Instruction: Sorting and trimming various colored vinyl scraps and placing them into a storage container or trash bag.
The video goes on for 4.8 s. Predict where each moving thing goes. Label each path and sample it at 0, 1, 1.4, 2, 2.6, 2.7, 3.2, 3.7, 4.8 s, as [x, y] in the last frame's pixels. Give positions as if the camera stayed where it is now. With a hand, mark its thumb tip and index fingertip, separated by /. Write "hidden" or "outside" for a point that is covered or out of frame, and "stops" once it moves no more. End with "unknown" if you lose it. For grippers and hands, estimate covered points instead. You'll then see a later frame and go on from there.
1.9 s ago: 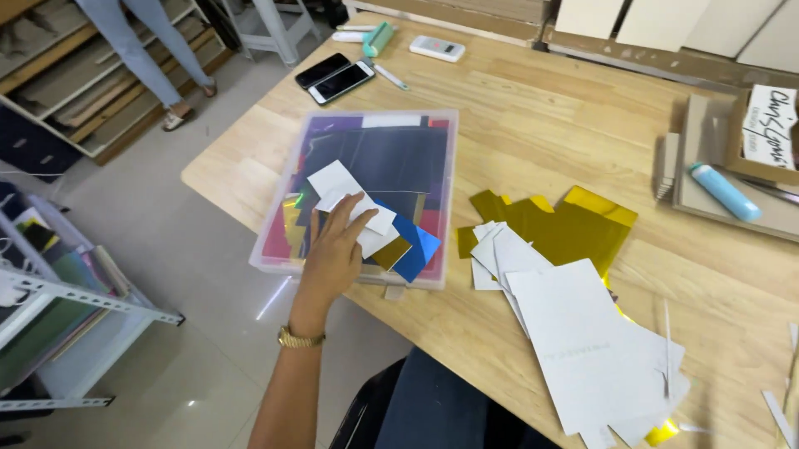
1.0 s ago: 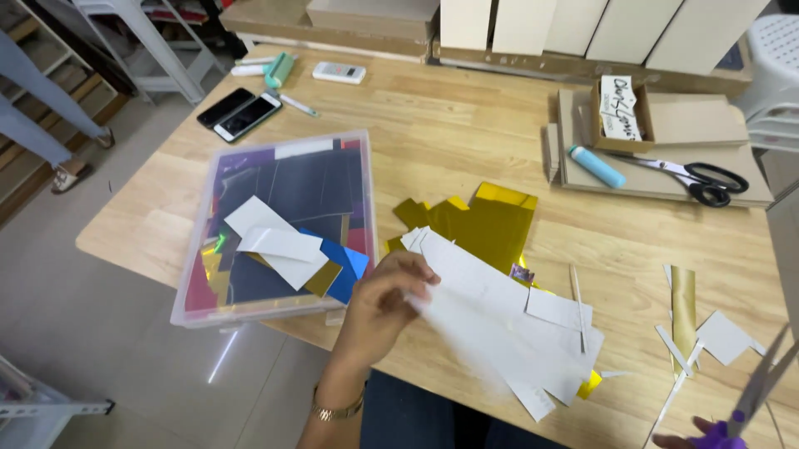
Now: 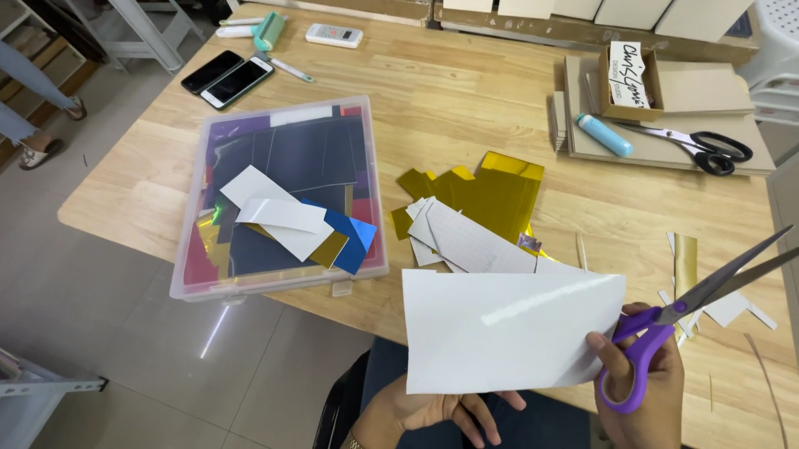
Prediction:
white glossy vinyl sheet: [512, 331] [576, 377] [379, 355] [477, 317] outside outside outside outside outside
purple-handled scissors: [668, 317] [686, 322] [564, 277] [511, 270] stops
bunch of gold and white trimmings: [689, 277] [689, 277] [689, 277] [689, 277] [689, 277] [689, 277] [689, 277] [735, 310] outside
left hand: [460, 349]/[519, 384] [486, 386]/[509, 344] [410, 335]/[443, 316] [460, 319]/[457, 295] [705, 362]/[703, 322] [729, 371]/[727, 328] [683, 427]/[683, 343] [751, 372]/[746, 297] outside
right hand: [593, 339]/[625, 312] [610, 347]/[639, 309] [573, 320]/[571, 271] [554, 314]/[564, 293] outside outside/[796, 316] outside outside outside

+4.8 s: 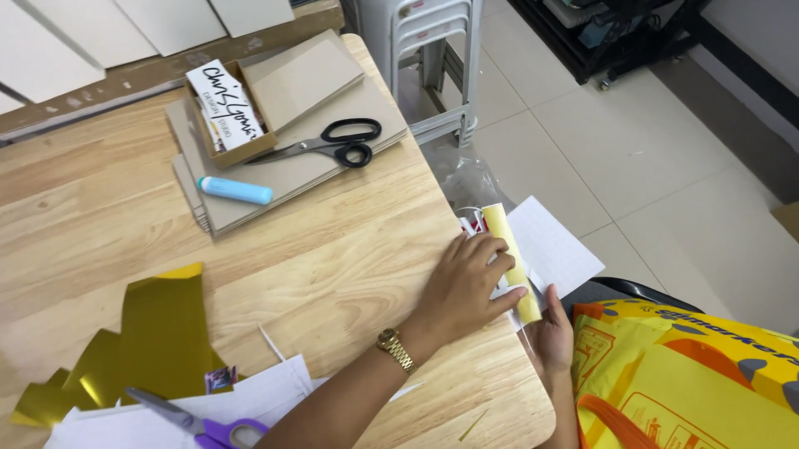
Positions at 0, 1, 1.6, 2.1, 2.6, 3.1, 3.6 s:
white glossy vinyl sheet: [543, 249] [641, 142] [595, 108] [505, 170] [503, 179] stops
bunch of gold and white trimmings: [509, 262] [532, 269] [512, 240] [462, 236] hidden hidden hidden
clear plastic trash bag: [472, 187] [472, 187] [472, 187] [472, 187] [487, 212] [485, 205] [479, 226]
left hand: [523, 289]/[508, 266] [541, 248]/[542, 204] [458, 196]/[461, 181] [445, 194]/[447, 184] [453, 202]/[453, 188] [457, 204]/[456, 188] [459, 208]/[457, 191]
right hand: [549, 285]/[514, 268] [549, 288]/[521, 267] [533, 259]/[511, 244] [477, 250]/[483, 255] [418, 316]/[416, 310] [430, 301]/[424, 300] [484, 347]/[494, 349]

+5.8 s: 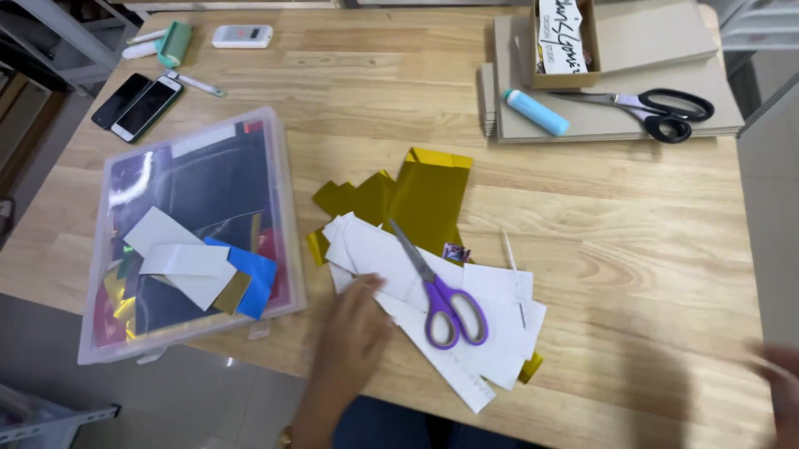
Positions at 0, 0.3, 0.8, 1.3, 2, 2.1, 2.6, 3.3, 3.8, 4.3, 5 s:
purple-handled scissors: [433, 286] [433, 286] [433, 286] [433, 286] [433, 286] [433, 286] [428, 310] [442, 321] [530, 305] [462, 318] [450, 326]
red vinyl strip with white backing: [406, 272] [406, 272] [406, 272] [406, 272] [406, 272] [406, 272] [406, 272] [404, 293] [377, 311] [375, 355] [461, 372]
left hand: [391, 319]/[385, 284] [408, 343]/[405, 307] [430, 355]/[421, 320] [431, 353]/[420, 319] [432, 355]/[427, 322] [432, 354]/[430, 324] [409, 346]/[410, 324] [392, 288]/[367, 254] [337, 302]/[339, 271] [356, 425]/[314, 431] outside
right hand: [773, 365]/[744, 350] [458, 274]/[465, 248] [454, 285]/[463, 266] [456, 285]/[459, 281] [453, 293]/[456, 283] [451, 286]/[455, 276] [430, 346]/[453, 325] [457, 353]/[462, 336] [528, 344]/[539, 326] [484, 347]/[483, 336] [451, 382]/[453, 359]

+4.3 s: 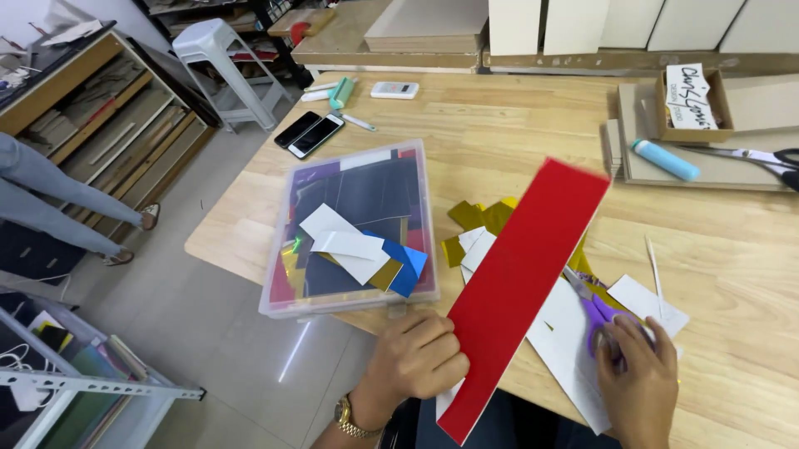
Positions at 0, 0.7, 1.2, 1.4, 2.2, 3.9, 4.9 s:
purple-handled scissors: [589, 301] [589, 289] [589, 289] [589, 289] [589, 289] [589, 289] [626, 288]
red vinyl strip with white backing: [522, 297] [592, 342] [671, 332] [645, 335] [577, 326] [386, 217] [386, 217]
green vinyl sheet with white backing: [564, 327] [564, 327] [564, 327] [564, 327] [564, 327] [564, 327] [635, 315]
left hand: [494, 360]/[459, 357] [523, 435]/[500, 397] [511, 370]/[496, 357] [513, 408]/[508, 390] [538, 434]/[521, 439] [367, 243]/[352, 220] [501, 278]/[524, 278]
right hand: [608, 338]/[608, 326] [575, 358]/[575, 340] [581, 364]/[575, 370] [570, 364]/[565, 362] [558, 356]/[562, 342] [642, 403]/[636, 380] [623, 326]/[638, 297]

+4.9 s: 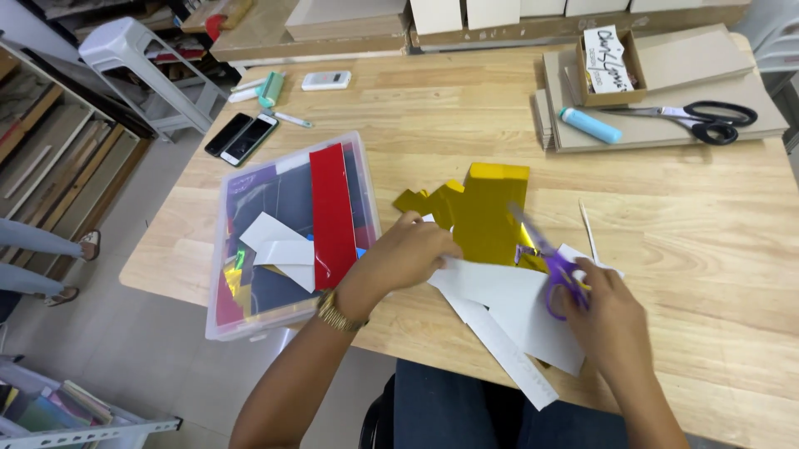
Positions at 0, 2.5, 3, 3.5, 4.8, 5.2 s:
purple-handled scissors: [551, 259] hidden [527, 402] [536, 405] [540, 400] [566, 406]
green vinyl sheet with white backing: [522, 302] [380, 382] [382, 383] [400, 380] [412, 404] [423, 390]
left hand: [443, 263]/[466, 260] [417, 358]/[459, 286] [418, 355]/[458, 283] [436, 341]/[468, 295] [462, 353]/[494, 318] [462, 335]/[488, 284]

